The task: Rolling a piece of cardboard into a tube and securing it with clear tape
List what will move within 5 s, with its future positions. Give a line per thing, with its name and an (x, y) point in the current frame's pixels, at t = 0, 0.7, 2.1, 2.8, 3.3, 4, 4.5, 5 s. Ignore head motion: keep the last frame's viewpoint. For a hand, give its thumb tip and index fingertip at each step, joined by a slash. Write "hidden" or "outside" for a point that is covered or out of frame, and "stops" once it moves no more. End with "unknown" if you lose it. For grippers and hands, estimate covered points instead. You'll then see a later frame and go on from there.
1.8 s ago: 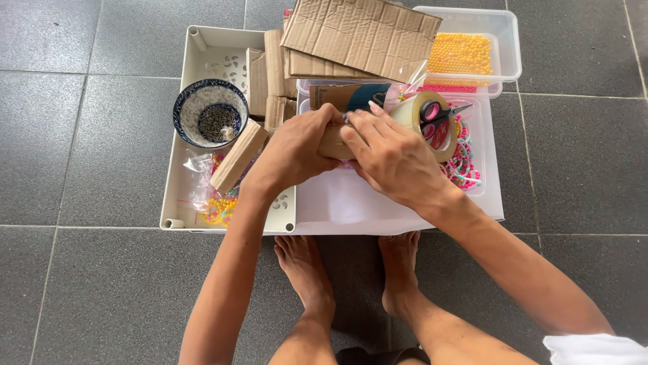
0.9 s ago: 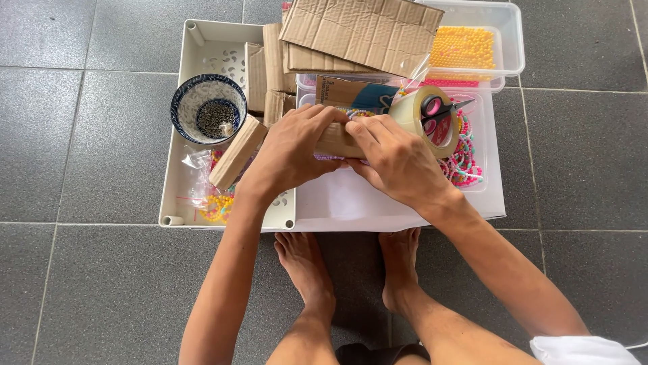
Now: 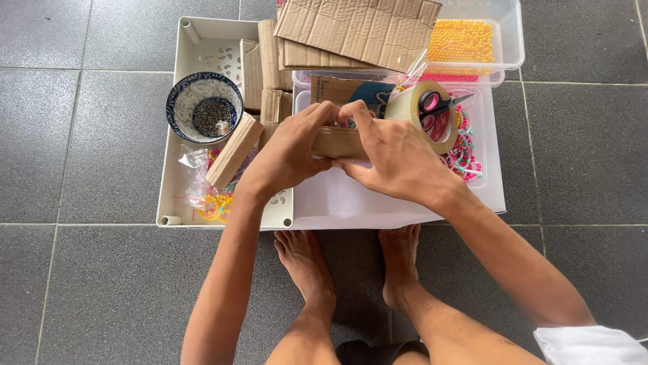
left hand: (332, 166)/(337, 125) (325, 163)/(324, 132) (327, 170)/(331, 116) (336, 170)/(325, 142) (338, 173)/(327, 140) (330, 175)/(329, 139) (344, 176)/(329, 141) (343, 165)/(325, 138)
right hand: (343, 162)/(342, 120) (328, 156)/(341, 131) (338, 155)/(339, 132) (348, 157)/(340, 138) (345, 162)/(348, 138) (344, 168)/(345, 132) (343, 172)/(351, 135) (348, 157)/(348, 137)

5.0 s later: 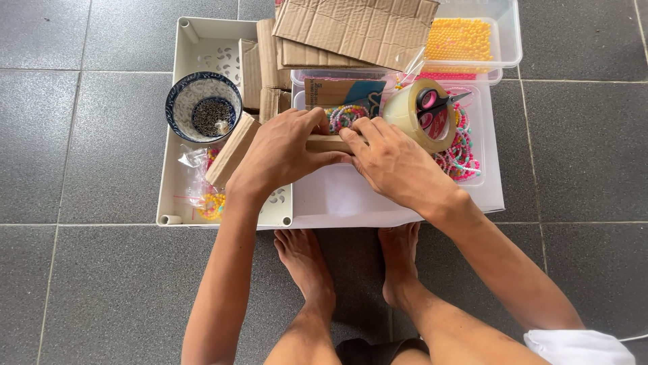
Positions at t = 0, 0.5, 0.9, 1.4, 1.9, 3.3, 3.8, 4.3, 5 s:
left hand: (342, 163)/(324, 137) (332, 154)/(322, 138) (331, 146)/(322, 129) (330, 140)/(319, 132) (319, 121)/(315, 109) (333, 127)/(338, 122) (331, 142)/(337, 122) (333, 135)/(346, 123) (335, 134)/(348, 119)
right hand: (347, 156)/(346, 135) (348, 149)/(346, 134) (348, 144)/(343, 132) (343, 141)/(335, 126) (338, 147)/(338, 127) (345, 135)/(351, 136) (341, 137)/(339, 128) (347, 137)/(348, 119) (349, 132)/(345, 124)

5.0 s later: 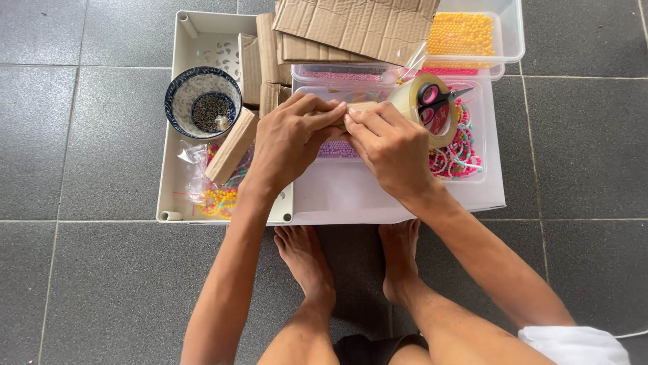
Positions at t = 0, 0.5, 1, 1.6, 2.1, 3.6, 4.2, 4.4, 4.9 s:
brown cardboard piece with blue print: (344, 119) (346, 118) (340, 118) (339, 120) (343, 119) (349, 80) (363, 81) (359, 75) (382, 72)
left hand: (335, 129)/(348, 114) (338, 116)/(350, 103) (333, 132)/(337, 117) (325, 147)/(341, 124) (370, 135)/(362, 90) (376, 91)/(367, 80) (385, 89)/(373, 78) (388, 77)/(383, 57) (398, 89)/(400, 45)
right hand: (349, 127)/(346, 119) (350, 121)/(359, 102) (357, 119)/(355, 109) (341, 130)/(346, 99) (354, 135)/(358, 103) (448, 47)/(452, 26) (399, 68)/(425, 31) (403, 69)/(432, 27) (422, 63)/(433, 35)

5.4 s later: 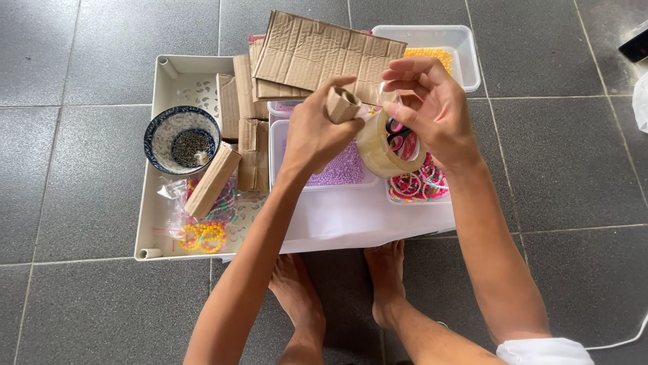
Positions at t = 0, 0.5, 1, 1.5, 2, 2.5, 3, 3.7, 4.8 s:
brown cardboard piece with blue print: (340, 109) (309, 120) (312, 122) (311, 122) (314, 124) (314, 126) (290, 123) (294, 124) (307, 145)
strip of clear tape: (385, 95) (354, 112) (355, 116) (351, 120) (349, 116) (353, 119) (348, 121) (348, 117) (347, 128)
left hand: (359, 123)/(356, 83) (348, 106)/(335, 113) (357, 119)/(332, 110) (345, 121)/(337, 101) (343, 128)/(337, 105) (346, 127)/(340, 106) (325, 123)/(318, 104) (328, 118)/(312, 106) (328, 140)/(316, 118)
right hand: (386, 108)/(395, 68) (356, 133)/(372, 76) (353, 136)/(368, 82) (357, 124)/(364, 113) (349, 120)/(356, 114) (361, 118)/(364, 117) (378, 117)/(380, 116) (373, 113)/(383, 106) (353, 150)/(375, 121)

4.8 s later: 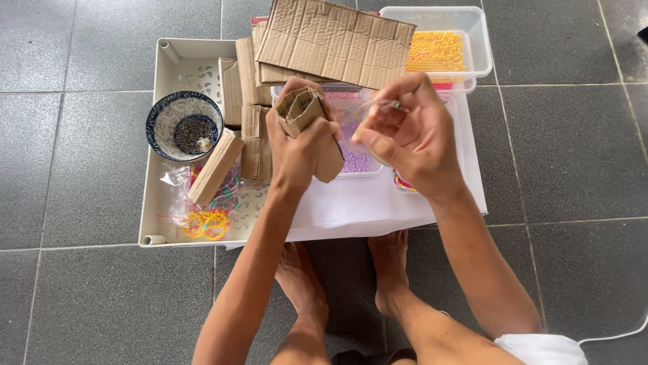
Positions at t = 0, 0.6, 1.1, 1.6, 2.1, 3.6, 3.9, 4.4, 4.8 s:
brown cardboard piece with blue print: (312, 132) (320, 133) (322, 134) (320, 135) (319, 138) (324, 139) (320, 138) (304, 140) (304, 134)
strip of clear tape: (354, 114) (340, 121) (344, 121) (349, 121) (334, 137) (339, 138) (335, 144) (321, 146) (315, 144)
left hand: (334, 126)/(322, 103) (298, 98)/(326, 104) (302, 104)/(326, 107) (354, 122)/(327, 109) (326, 140)/(320, 109) (348, 134)/(326, 110) (335, 135)/(321, 111) (317, 134)/(296, 81) (314, 124)/(280, 59)
right hand: (360, 136)/(384, 107) (343, 132)/(376, 104) (335, 135)/(374, 105) (337, 132)/(375, 103) (325, 143)/(377, 95) (337, 121)/(347, 121) (341, 119)/(379, 118) (338, 148)/(322, 113) (298, 181)/(315, 117)

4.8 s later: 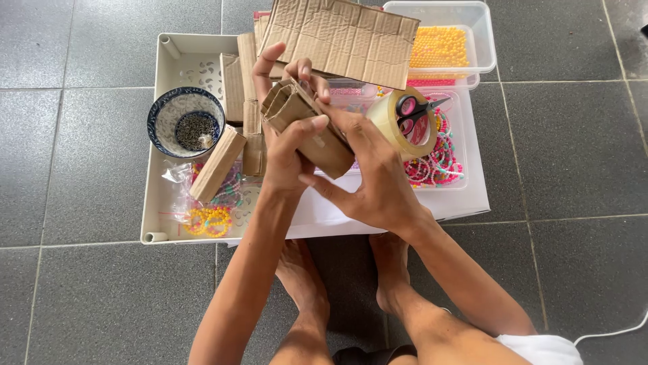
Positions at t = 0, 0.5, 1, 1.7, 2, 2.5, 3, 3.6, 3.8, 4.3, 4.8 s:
brown cardboard piece with blue print: (309, 128) (330, 126) (336, 116) (320, 130) (329, 135) (334, 139) (340, 140) (340, 140) (333, 141) (317, 125) (311, 133)
strip of clear tape: (320, 138) (336, 132) (340, 117) (326, 130) (340, 137) (351, 134) (355, 134) (351, 138) (344, 144) (332, 130) (324, 135)
left hand: (320, 118)/(285, 51) (327, 133)/(309, 62) (325, 116)/(329, 66) (306, 95)/(333, 101) (315, 99)/(330, 101) (332, 106)/(339, 99) (347, 114)/(350, 106) (327, 107)/(342, 99) (323, 109)/(335, 99) (297, 90)/(332, 102) (315, 126)/(302, 91)
right hand: (303, 175)/(320, 111) (329, 152)/(342, 104) (336, 142)/(351, 103) (352, 136)/(348, 127) (348, 140)/(353, 143) (352, 124)/(359, 128) (359, 113)/(364, 119) (359, 123)/(366, 133) (352, 140)/(360, 148) (352, 135)/(349, 126) (346, 152)/(333, 146)

